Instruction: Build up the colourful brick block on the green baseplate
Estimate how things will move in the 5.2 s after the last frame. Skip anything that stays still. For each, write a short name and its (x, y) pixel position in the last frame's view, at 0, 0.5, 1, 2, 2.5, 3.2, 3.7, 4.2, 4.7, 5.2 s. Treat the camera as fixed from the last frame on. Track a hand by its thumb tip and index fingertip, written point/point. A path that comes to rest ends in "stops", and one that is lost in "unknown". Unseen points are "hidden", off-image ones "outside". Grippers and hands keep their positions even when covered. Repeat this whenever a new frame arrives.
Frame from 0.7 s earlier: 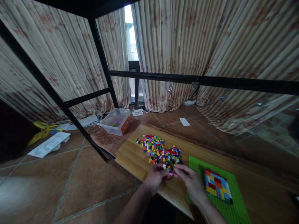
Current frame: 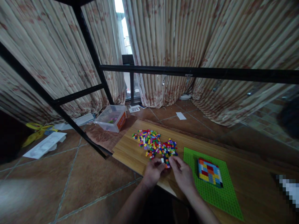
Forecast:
white toy brick: (163, 161) (165, 163) (158, 158) (164, 167) (159, 162) (192, 161) (215, 161) (215, 161) (214, 162) (212, 163)
left hand: (168, 163)/(165, 164) (173, 164)/(170, 169) (164, 158)/(161, 163) (170, 169)/(167, 172) (163, 163)/(159, 165) (170, 166)/(167, 165) (171, 168)/(168, 165) stops
right hand: (171, 159)/(169, 159) (171, 162)/(168, 166) (174, 155)/(173, 160) (168, 163)/(167, 173) (163, 152)/(161, 153) (207, 162)/(202, 162) (216, 162)/(210, 163) (215, 160)/(210, 161) (213, 160)/(211, 164) (212, 161)/(209, 164)

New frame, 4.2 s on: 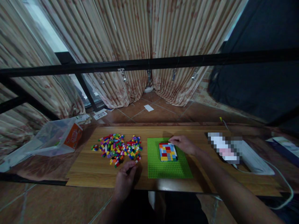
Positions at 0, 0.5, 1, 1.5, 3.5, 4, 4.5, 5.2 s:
long red toy brick: hidden hidden hidden hidden hidden hidden (152, 162) (179, 162)
left hand: (136, 167)/(136, 165) (136, 167)/(136, 165) (137, 167)/(136, 165) (137, 168)/(135, 165) (128, 163)/(131, 159) (131, 146)/(134, 145) (152, 163)/(152, 162) (170, 166)/(172, 163)

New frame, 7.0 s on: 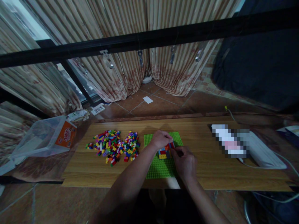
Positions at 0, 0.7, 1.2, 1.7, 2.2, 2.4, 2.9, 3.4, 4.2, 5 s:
dark blue toy brick: hidden hidden hidden hidden hidden hidden hidden hidden (137, 138) (185, 137)
left hand: (171, 141)/(172, 140) (158, 142)/(159, 139) (124, 174)/(127, 170) (103, 168)/(106, 165) (88, 158)/(88, 152) (89, 158)/(89, 152) (90, 157)/(90, 153) (91, 157)/(90, 152) stops
right hand: (173, 148)/(174, 152) (176, 153)/(176, 150) (159, 171)/(156, 163) (160, 162)/(161, 151) (146, 166)/(145, 158) (132, 164)/(130, 161) (139, 147)/(138, 145) (141, 146)/(139, 143) (137, 139)/(135, 139) (186, 137)/(186, 137)

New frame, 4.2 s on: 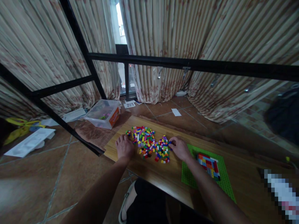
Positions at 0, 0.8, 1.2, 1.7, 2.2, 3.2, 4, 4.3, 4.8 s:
dark blue toy brick: (170, 143) (227, 165) (220, 163) (219, 164) (216, 161) hidden hidden hidden hidden
right hand: (170, 144)/(168, 143) (231, 166)/(227, 166) (222, 163)/(219, 163) (224, 163)/(218, 162) (218, 160)/(216, 162) (226, 165)/(219, 165) (164, 161)/(159, 160) (168, 159)/(162, 157) (158, 161)/(154, 158)

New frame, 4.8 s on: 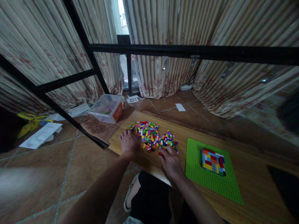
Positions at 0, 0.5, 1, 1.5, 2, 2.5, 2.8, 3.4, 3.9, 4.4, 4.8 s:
small red toy brick: (160, 154) (153, 150) (185, 154) (225, 158) (216, 154) (216, 153) (222, 155) (216, 154) hidden hidden hidden
right hand: (161, 155)/(158, 152) (153, 150)/(151, 151) (155, 152)/(153, 153) (226, 158)/(223, 158) (221, 155)/(217, 155) (220, 157)/(217, 155) (224, 156)/(222, 154) (217, 152)/(217, 153) (216, 153)/(218, 154) (186, 152)/(183, 150) (169, 150)/(165, 150)

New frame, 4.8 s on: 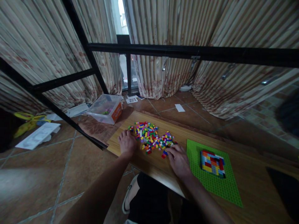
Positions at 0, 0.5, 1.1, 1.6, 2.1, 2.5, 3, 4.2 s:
small green toy brick: hidden hidden hidden hidden (165, 176) (163, 178) (161, 167) hidden
left hand: (131, 136)/(130, 132) (131, 136)/(130, 132) (131, 136)/(130, 132) (129, 134)/(129, 130) (168, 176)/(165, 184) (164, 175)/(163, 180) (164, 169)/(162, 167) (166, 168)/(162, 168)
right hand: (169, 151)/(164, 151) (169, 147)/(169, 145) (172, 149)/(168, 147) (173, 150)/(171, 151) (167, 178)/(165, 182) (167, 177)/(166, 183) (173, 158)/(169, 157) (171, 150)/(169, 150)

